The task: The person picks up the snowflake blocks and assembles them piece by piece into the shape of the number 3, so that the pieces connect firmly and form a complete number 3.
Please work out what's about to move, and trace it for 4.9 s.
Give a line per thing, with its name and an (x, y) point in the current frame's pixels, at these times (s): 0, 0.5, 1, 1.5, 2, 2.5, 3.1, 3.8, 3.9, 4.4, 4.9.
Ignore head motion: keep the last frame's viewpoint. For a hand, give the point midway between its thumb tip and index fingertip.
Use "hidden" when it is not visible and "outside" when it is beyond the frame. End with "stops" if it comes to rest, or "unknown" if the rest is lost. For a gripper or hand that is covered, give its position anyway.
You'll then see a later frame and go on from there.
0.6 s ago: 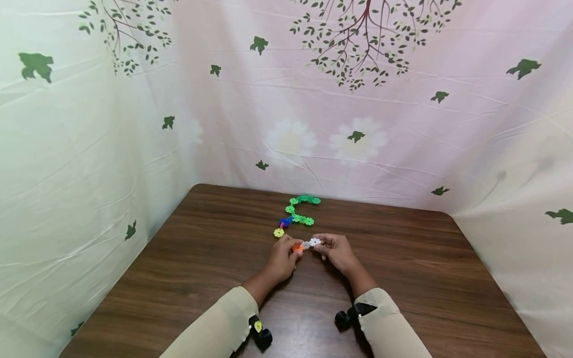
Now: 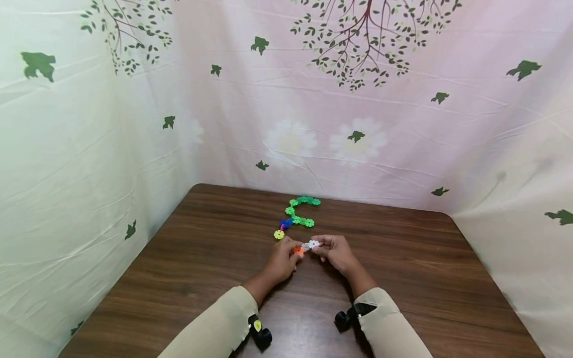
white snowflake block: (314, 244) (314, 245) (314, 247) (315, 247) (315, 247) (315, 247) (317, 247) (316, 246) (317, 246) (321, 244) (328, 234)
left hand: (307, 252) (308, 253) (308, 252) (286, 230) (282, 222) (284, 220) (287, 223) (287, 224) (287, 224) (289, 222) (290, 214)
right hand: (316, 246) (316, 247) (318, 247) (321, 239) (322, 230) (320, 227) (316, 225) (315, 226) (315, 226) (319, 226) (324, 224)

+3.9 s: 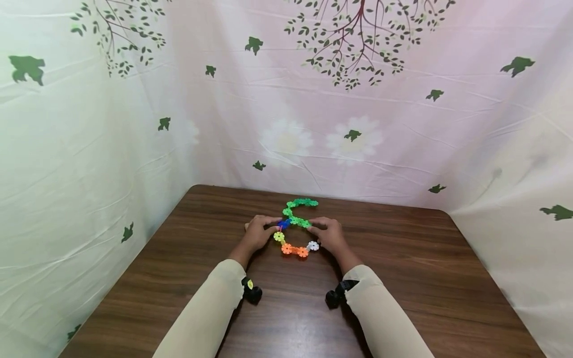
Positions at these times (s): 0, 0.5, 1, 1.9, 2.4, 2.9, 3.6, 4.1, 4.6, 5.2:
multicolored snowflake block assembly: (295, 222) (296, 222) (300, 223) (304, 226) (305, 227) (310, 226) (309, 222) (309, 219) (314, 219) (319, 220)
white snowflake block: (314, 246) (319, 244) (325, 234) (330, 210) (335, 216) (339, 211) (331, 199) (333, 200) (320, 201) (306, 202)
left hand: (284, 224) (286, 222) (287, 215) (292, 215) (295, 214) (300, 217) (302, 216) (306, 218) (313, 221) (307, 220)
right hand: (313, 226) (316, 226) (321, 224) (328, 224) (327, 228) (333, 225) (328, 227) (314, 224) (322, 218) (330, 218)

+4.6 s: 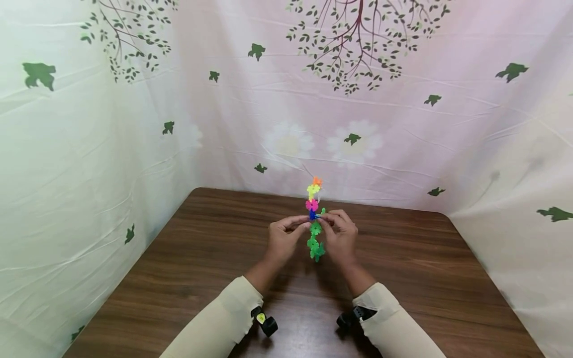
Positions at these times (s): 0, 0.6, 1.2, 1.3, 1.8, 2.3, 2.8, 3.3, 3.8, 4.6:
multicolored snowflake block assembly: (315, 219) (320, 220) (317, 223) (316, 223) (315, 218) (315, 216) (317, 216) (318, 220) (321, 227) (323, 233)
white snowflake block: (321, 202) (307, 203) (300, 206) (299, 205) (292, 204) (287, 202) (291, 200) (292, 203) (297, 211) (302, 218)
right hand: (323, 218) (330, 218) (325, 222) (325, 222) (327, 221) (323, 223) (328, 224) (330, 226) (332, 233) (335, 238)

